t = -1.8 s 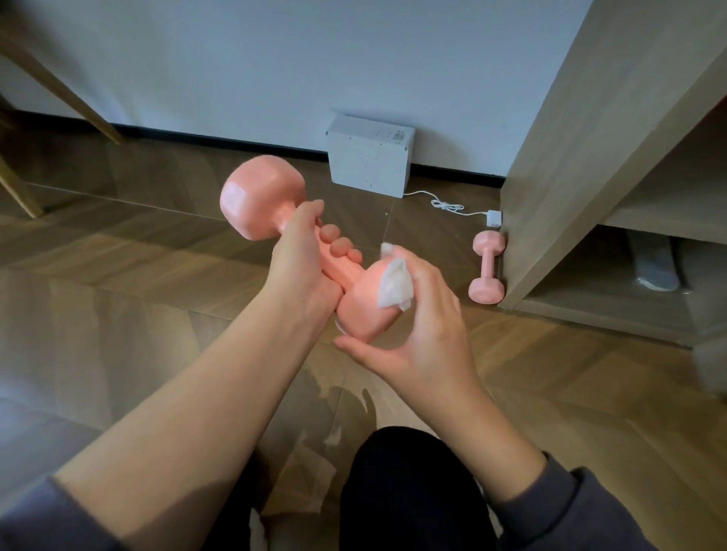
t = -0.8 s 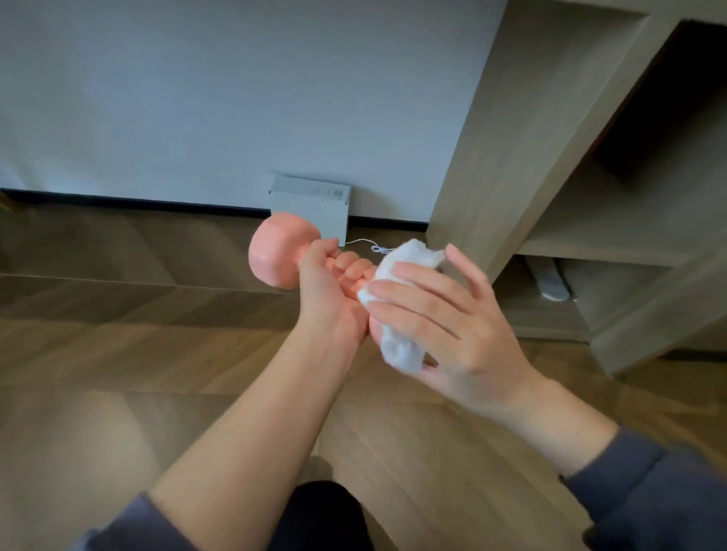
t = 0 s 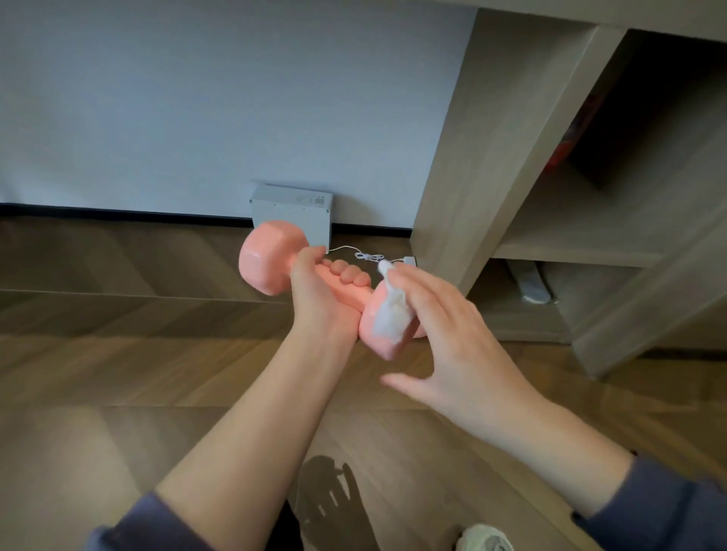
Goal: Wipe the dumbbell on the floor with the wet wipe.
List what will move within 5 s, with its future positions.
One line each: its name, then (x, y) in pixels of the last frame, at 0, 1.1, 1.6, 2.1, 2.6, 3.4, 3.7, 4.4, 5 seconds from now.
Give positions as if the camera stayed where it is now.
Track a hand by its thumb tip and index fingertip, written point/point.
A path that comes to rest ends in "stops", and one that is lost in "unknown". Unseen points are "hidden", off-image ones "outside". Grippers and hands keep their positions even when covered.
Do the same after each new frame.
pink 1 kg dumbbell: (331, 287) (325, 346) (305, 343) (314, 345) (320, 344) (335, 349) (321, 351) (314, 341) (325, 342)
white wet wipe: (392, 310) (384, 351) (371, 355) (433, 348) (372, 349) (363, 350) (378, 341) (390, 350) (400, 362)
left hand: (335, 250)/(329, 268) (333, 312)/(323, 327) (313, 307)/(305, 322) (322, 311)/(314, 325) (328, 310)/(318, 326) (328, 299)/(335, 326) (322, 308)/(320, 332) (319, 308)/(308, 328) (334, 306)/(324, 328)
right hand: (378, 378)/(386, 273) (384, 379)/(371, 341) (385, 370)/(362, 358) (433, 350)/(435, 337) (342, 434)/(364, 340) (370, 400)/(371, 341) (360, 422)/(377, 333) (376, 382)/(374, 334) (371, 414)/(374, 341)

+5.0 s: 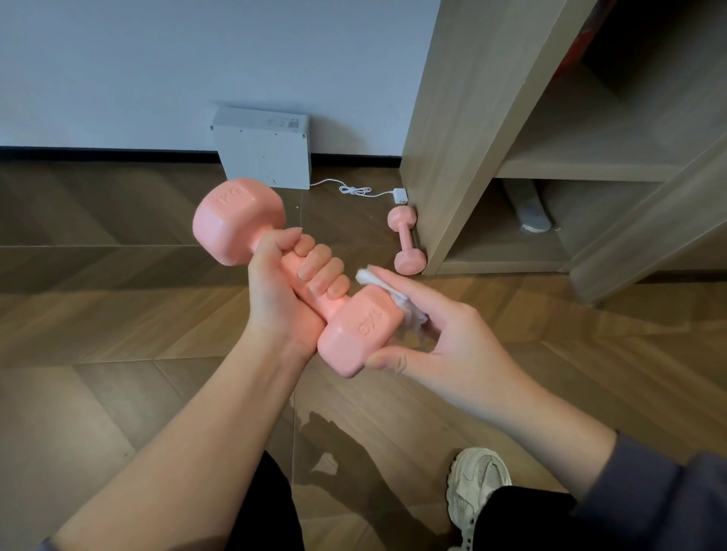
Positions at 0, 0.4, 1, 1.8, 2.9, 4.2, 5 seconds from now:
pink 1 kg dumbbell: (301, 278) (297, 271) (291, 293) (285, 282) (314, 291) stops
white wet wipe: (395, 295) (397, 290) (350, 302) (368, 282) (363, 342) (369, 341) (373, 331)
left hand: (309, 234)/(298, 260) (299, 224)/(293, 251) (286, 252)/(279, 275) (287, 240)/(275, 260) (333, 254)/(317, 273) (335, 237)/(315, 262) (345, 244)/(320, 262)
right hand: (362, 358)/(362, 272) (353, 357)/(366, 261) (337, 387)/(335, 285) (391, 308)/(351, 271) (340, 395)/(338, 331) (357, 380)/(356, 332) (359, 383)/(354, 332)

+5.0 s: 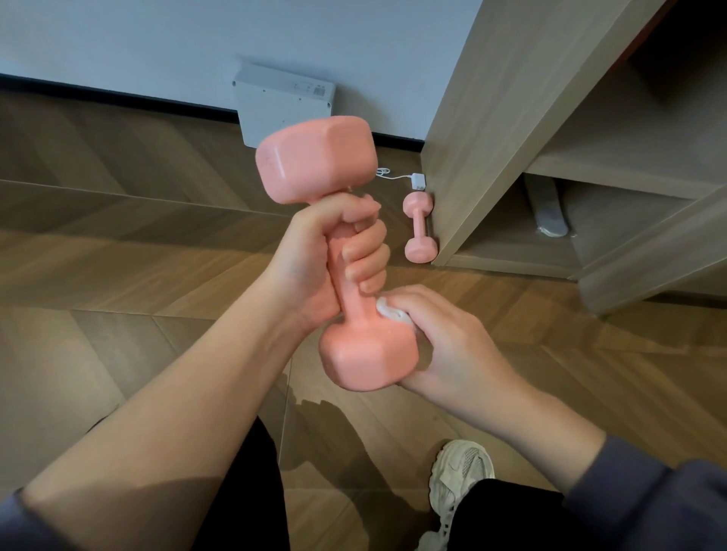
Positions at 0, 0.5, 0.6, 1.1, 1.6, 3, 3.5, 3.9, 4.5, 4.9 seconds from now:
pink 1 kg dumbbell: (344, 259) (351, 255) (345, 255) (351, 252) (348, 249) (337, 256) (328, 252) (329, 258) (333, 262) (323, 258)
white wet wipe: (393, 311) (385, 334) (387, 328) (391, 308) (388, 330) (388, 321) (384, 321) (378, 326) (372, 312) (369, 324)
left hand: (381, 215)/(353, 231) (388, 208)/(373, 225) (382, 203)/(362, 232) (387, 212)/(362, 237) (386, 198)/(373, 219) (370, 221)/(350, 228) (359, 216)/(339, 228) (364, 212)/(342, 231) (362, 217)/(341, 234) (341, 203)/(324, 227)
right hand: (373, 362)/(373, 310) (372, 350)/(379, 313) (367, 361)/(377, 315) (366, 361)/(376, 313) (358, 345)/(385, 302) (362, 335)/(383, 308) (363, 335)/(377, 306) (363, 346)/(370, 315) (376, 367)/(362, 315) (374, 349)/(356, 314)

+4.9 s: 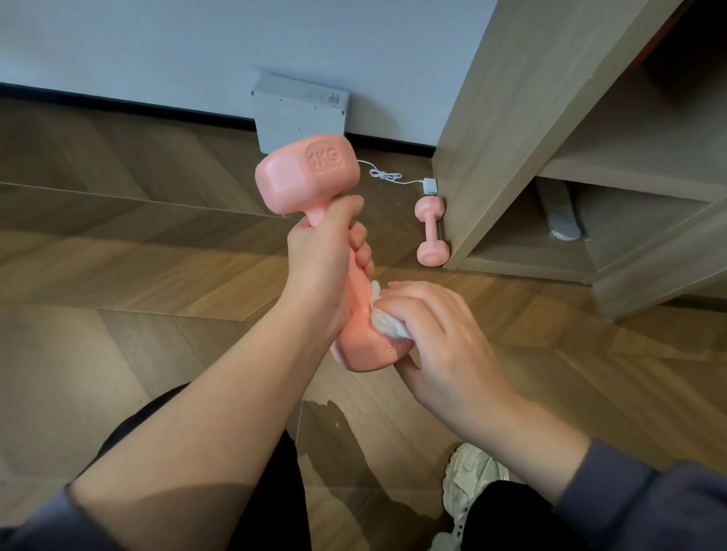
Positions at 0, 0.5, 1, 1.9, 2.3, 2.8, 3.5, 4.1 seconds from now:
pink 1 kg dumbbell: (344, 257) (333, 254) (345, 249) (360, 258) (355, 269) (355, 266) (374, 295) (354, 282)
white wet wipe: (387, 320) (381, 324) (401, 315) (411, 309) (390, 324) (434, 301) (437, 296) (455, 281)
left hand: (362, 204)/(346, 226) (357, 205)/(335, 225) (373, 207)/(342, 223) (387, 201)/(367, 228) (393, 223)/(370, 244) (381, 217)/(362, 240) (428, 262)/(412, 265) (393, 237)/(379, 251)
right hand: (392, 345)/(376, 310) (363, 348)/(373, 305) (356, 354)/(388, 298) (374, 357)/(393, 316) (396, 329)/(377, 308) (447, 277)/(438, 272) (435, 268)/(426, 270) (466, 285)/(464, 273)

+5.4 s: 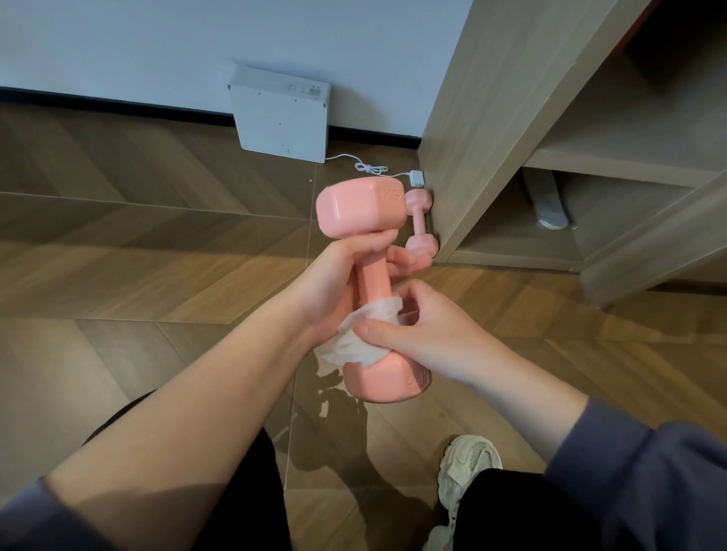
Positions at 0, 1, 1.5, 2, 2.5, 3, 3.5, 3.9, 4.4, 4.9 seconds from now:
pink 1 kg dumbbell: (374, 289) (461, 228) (447, 220) (458, 232) (470, 247) (480, 262) (492, 254) (488, 261) (501, 253) (509, 249)
white wet wipe: (359, 337) (417, 235) (411, 233) (419, 246) (490, 209) (491, 235) (506, 221) (498, 239) (515, 235) (524, 231)
left hand: (399, 240)/(409, 265) (397, 238)/(434, 268) (396, 244)/(412, 251) (405, 252)/(428, 261) (413, 260)/(421, 269) (440, 292)/(414, 267) (423, 256)/(460, 304) (454, 343)/(426, 249) (451, 337)/(431, 237) (453, 331)/(431, 237)
right hand: (351, 324)/(368, 307) (411, 241)/(415, 242) (410, 234)/(414, 243) (400, 253)/(384, 263) (499, 193)/(479, 200) (494, 198)/(472, 207) (491, 181)/(493, 181) (489, 197)/(480, 207) (502, 201)/(503, 204) (515, 194)/(512, 198)

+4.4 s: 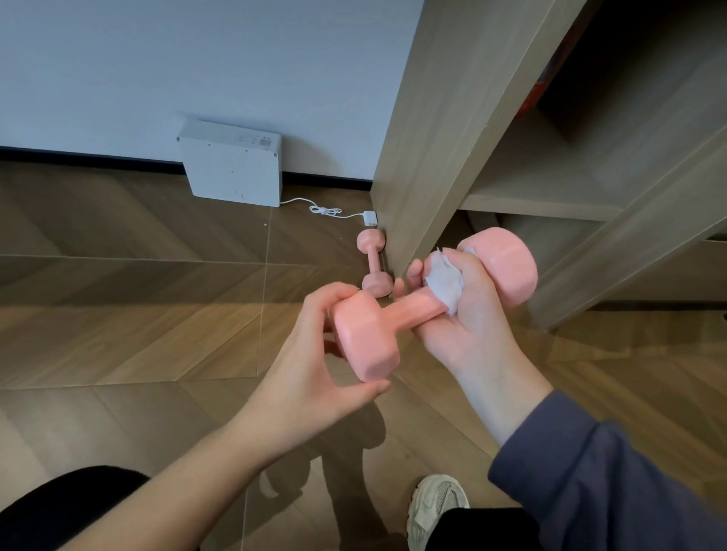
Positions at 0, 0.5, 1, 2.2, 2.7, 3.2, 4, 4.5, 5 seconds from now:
pink 1 kg dumbbell: (429, 301) (436, 297) (442, 281) (429, 280) (433, 268) (428, 264) (423, 261) (426, 277) (429, 285)
white wet wipe: (444, 281) (451, 278) (418, 280) (397, 289) (406, 279) (391, 284) (389, 293) (386, 284) (391, 280)
left hand: (388, 387)/(361, 291) (388, 382)/(361, 291) (374, 323)/(375, 291) (391, 355)/(350, 279) (392, 351)/(365, 284) (372, 336)/(393, 332) (357, 323)/(372, 289) (370, 345)/(344, 263) (360, 346)/(347, 265)
right hand: (429, 251)/(432, 253) (439, 245)/(438, 248) (376, 271)/(380, 274) (357, 280)/(349, 276) (369, 270)/(359, 266) (364, 275)/(357, 262) (362, 290)/(370, 256) (367, 294)/(370, 293) (366, 286)/(376, 285)

